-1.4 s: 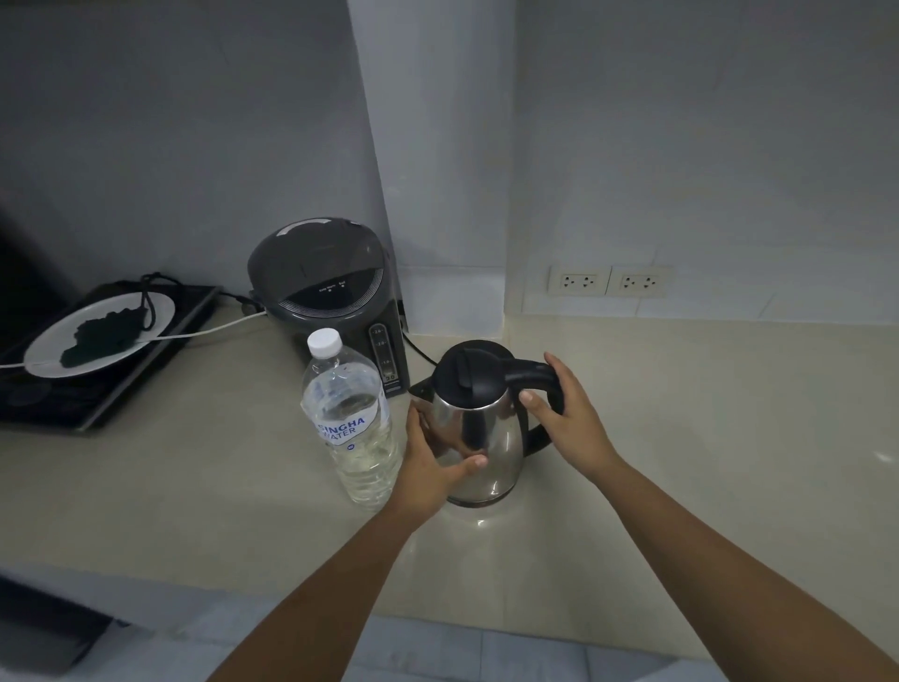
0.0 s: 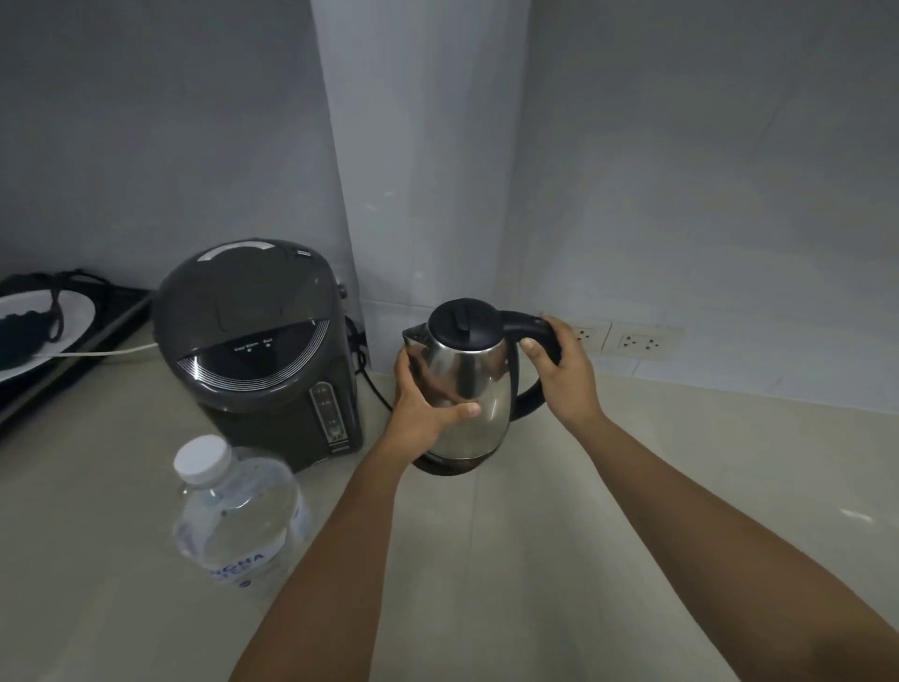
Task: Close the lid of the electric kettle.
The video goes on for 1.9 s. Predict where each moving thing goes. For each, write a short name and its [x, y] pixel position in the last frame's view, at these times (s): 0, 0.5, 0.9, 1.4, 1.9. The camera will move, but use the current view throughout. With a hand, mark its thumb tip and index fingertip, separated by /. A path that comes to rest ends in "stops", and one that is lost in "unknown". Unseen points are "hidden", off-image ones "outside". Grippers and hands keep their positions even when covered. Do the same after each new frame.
left hand: [483, 409]/[412, 342] [481, 396]/[403, 342] [478, 407]/[398, 356] [468, 416]/[402, 357] [469, 417]/[400, 367]
right hand: [525, 338]/[530, 322] [509, 327]/[513, 313] [507, 336]/[510, 320] [535, 320]/[514, 328] [527, 320]/[512, 337]

